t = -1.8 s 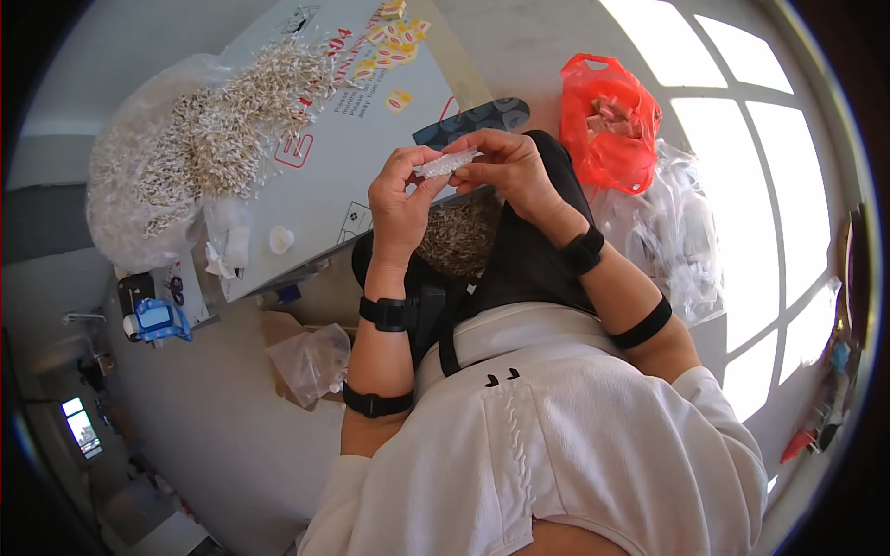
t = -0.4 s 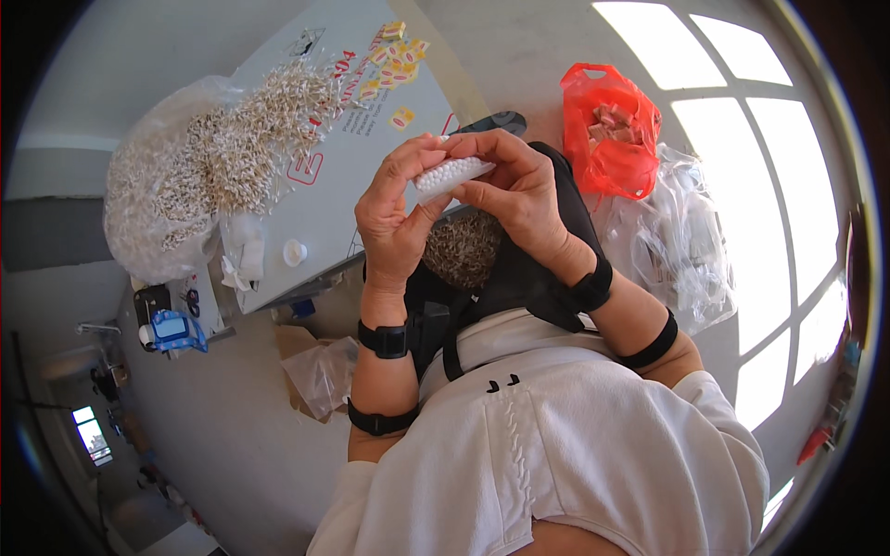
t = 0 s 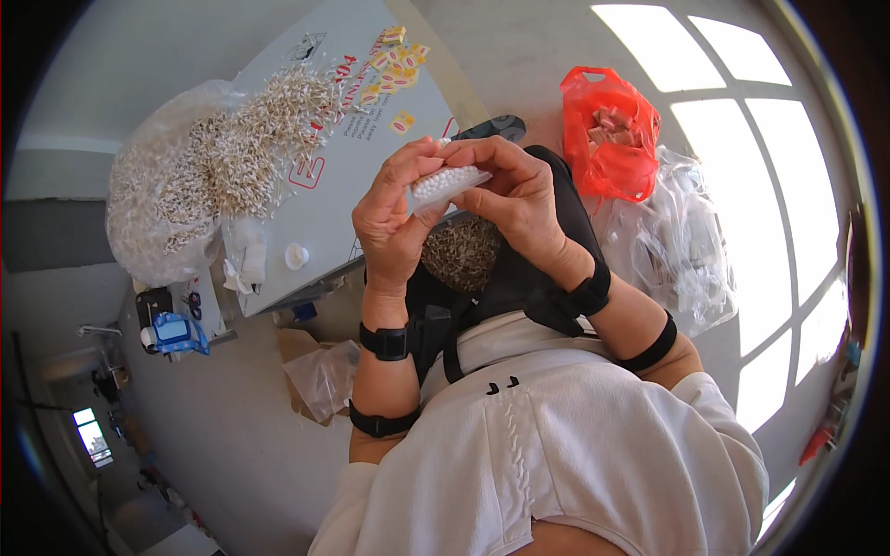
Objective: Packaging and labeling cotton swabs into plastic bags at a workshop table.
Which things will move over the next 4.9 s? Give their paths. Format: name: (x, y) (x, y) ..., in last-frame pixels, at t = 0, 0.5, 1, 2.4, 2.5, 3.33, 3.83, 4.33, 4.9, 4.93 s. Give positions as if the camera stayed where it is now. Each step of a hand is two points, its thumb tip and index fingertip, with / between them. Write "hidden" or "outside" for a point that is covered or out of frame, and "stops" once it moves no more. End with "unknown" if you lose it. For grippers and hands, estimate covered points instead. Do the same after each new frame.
clear bag filled with cotton swabs: (445, 185) (436, 176) (444, 186) (454, 193) (457, 187) (494, 163) (491, 168) (489, 167) (493, 174) (492, 174)
left hand: (449, 198)/(439, 162) (435, 198)/(432, 168) (463, 212)/(437, 165) (466, 216)/(468, 180) (467, 206)/(468, 167) (483, 173)/(470, 138) (503, 171)/(498, 139) (511, 182)/(497, 136) (482, 146)/(500, 150) (482, 145)/(500, 150)
right hand: (455, 198)/(451, 165) (487, 157)/(468, 147) (443, 209)/(430, 182) (442, 207)/(435, 185) (443, 202)/(439, 178) (477, 166)/(481, 140) (477, 174)/(483, 146) (475, 173)/(481, 144) (473, 177)/(480, 154) (472, 178)/(479, 154)

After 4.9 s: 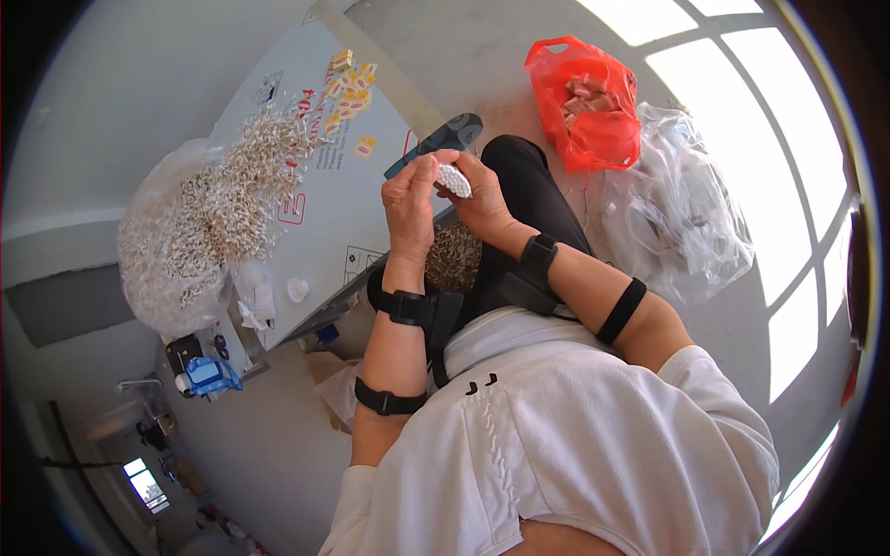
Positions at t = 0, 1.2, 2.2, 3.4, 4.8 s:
left hand: (430, 157)/(451, 157) (439, 177)/(449, 159) (456, 195)/(452, 157) (476, 210)/(462, 152) (482, 210)/(465, 157)
right hand: (437, 187)/(438, 163) (436, 193)/(434, 169) (435, 202)/(436, 176) (435, 203)/(448, 171) (440, 199)/(451, 175)

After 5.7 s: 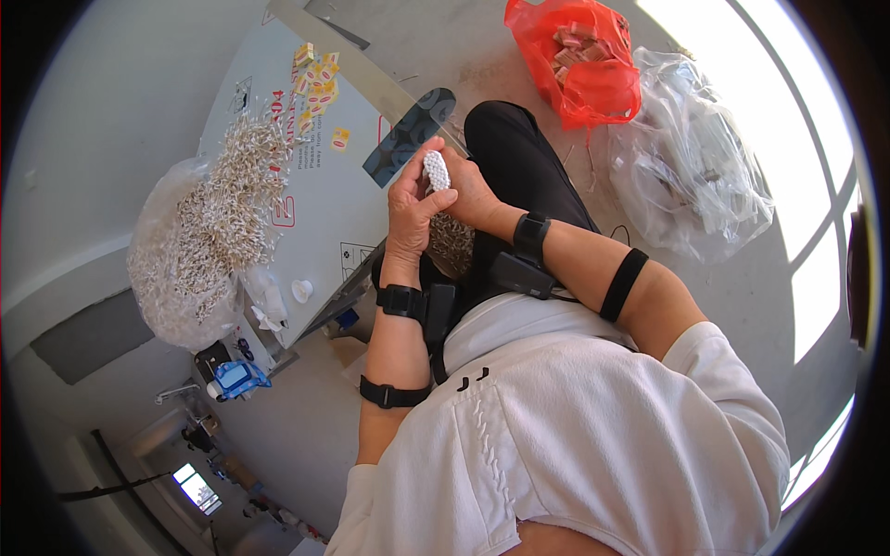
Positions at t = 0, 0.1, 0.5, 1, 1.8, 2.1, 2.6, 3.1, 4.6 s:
clear bag filled with cotton swabs: (435, 172) (436, 169) (436, 167) (430, 179) (435, 186) (422, 185) (408, 192) stops
left hand: (455, 191)/(436, 140) (455, 190)/(435, 139) (456, 187)/(433, 140) (447, 190)/(424, 155) (454, 194)/(445, 172) (438, 193)/(431, 171) (426, 194)/(418, 178) (418, 196)/(415, 178) (428, 196)/(422, 185)
right hand: (420, 185)/(432, 163) (420, 187)/(432, 164) (422, 194)/(432, 165) (429, 185)/(426, 173) (424, 204)/(421, 196) (422, 203)/(418, 183) (426, 200)/(415, 176) (423, 190)/(412, 181) (425, 186)/(420, 188)

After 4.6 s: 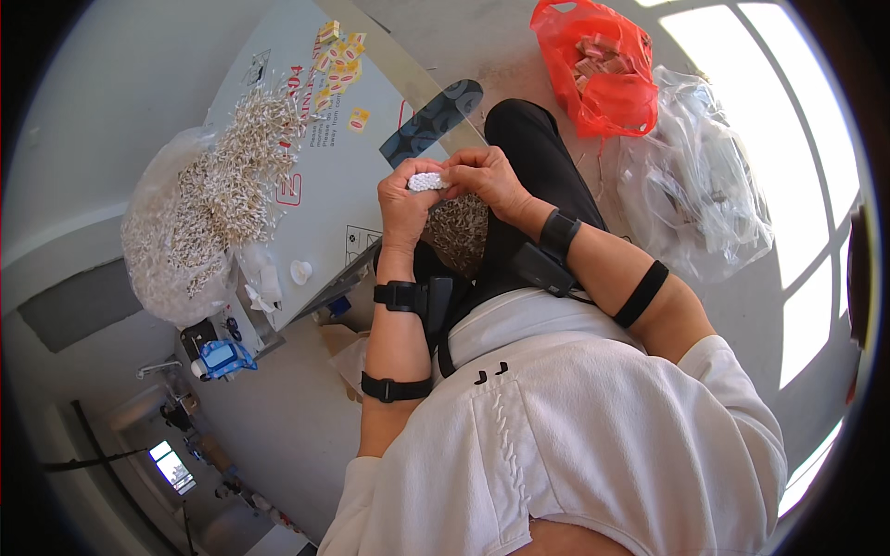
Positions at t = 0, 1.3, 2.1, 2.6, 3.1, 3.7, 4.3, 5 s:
left hand: (445, 186)/(440, 173) (431, 183)/(423, 161) (435, 184)/(425, 162) (429, 183)/(421, 160) (428, 175)/(430, 168) (415, 172)/(424, 175) (355, 234)/(364, 237) (288, 276)/(276, 277)
right hand: (444, 175)/(438, 177) (437, 182)/(435, 167) (437, 185)/(433, 169) (437, 184)/(435, 169) (447, 169)/(451, 161) (528, 118)/(528, 116) (506, 171)/(502, 166) (467, 171)/(464, 171)

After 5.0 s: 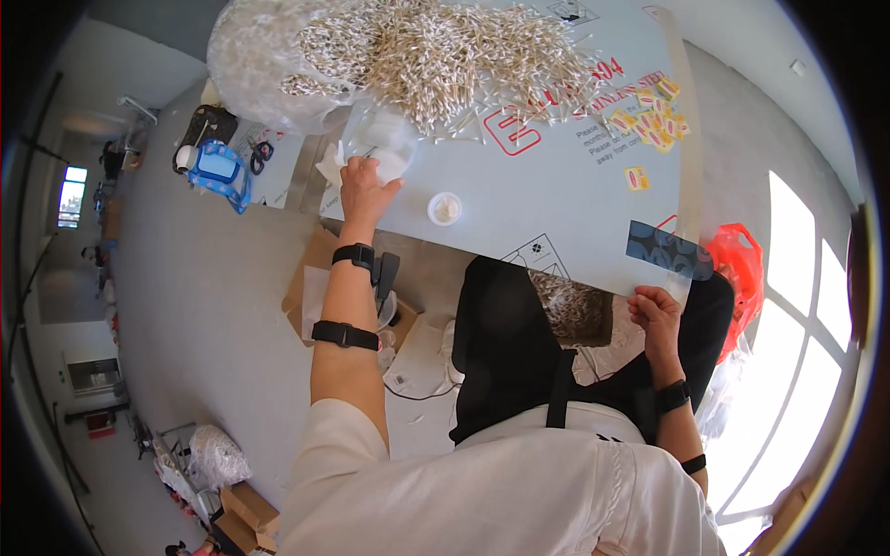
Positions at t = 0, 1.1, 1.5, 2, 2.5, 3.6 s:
empty clear zip bag: hidden hidden (376, 159) (588, 315) (611, 308) (637, 316)
left hand: (389, 181)/(377, 168) (393, 172)/(386, 165) (389, 163)/(388, 159) (566, 312)/(576, 301) (443, 199)/(441, 197) (625, 302)/(622, 311)
right hand: (641, 295)/(636, 290) (633, 300)/(631, 295) (633, 296)/(628, 294) (597, 272)/(579, 279) (626, 282)/(616, 282) (647, 292)/(643, 287)

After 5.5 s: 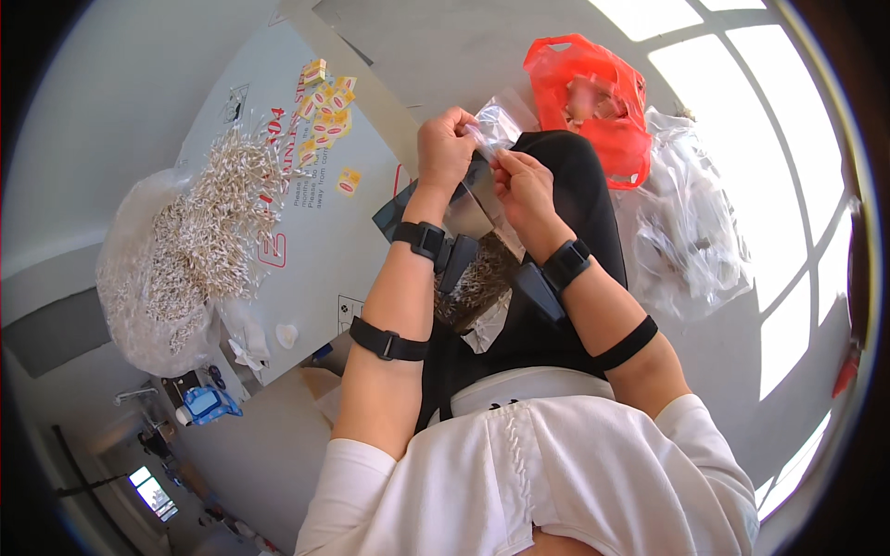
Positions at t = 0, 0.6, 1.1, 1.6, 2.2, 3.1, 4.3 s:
empty clear zip bag: (496, 126) (495, 141) (469, 169) (473, 166) (465, 167) stops
wooden cotton swab: hidden hidden hidden hidden hidden (366, 224) (365, 261)
few loose wooden cotton swabs: hidden hidden hidden hidden (267, 239) (339, 222) (348, 218)
left hand: (474, 131)/(475, 127) (470, 136)/(472, 126) (443, 155)/(439, 158) (442, 161)/(425, 159) (284, 238)/(273, 237) (355, 240)/(326, 225) (328, 225)/(323, 213)
right hand: (499, 147)/(495, 153) (492, 155)/(489, 163) (456, 193)/(467, 197) (464, 199)/(480, 208) (427, 224)/(417, 206) (388, 222)/(366, 192) (384, 244)/(381, 240)

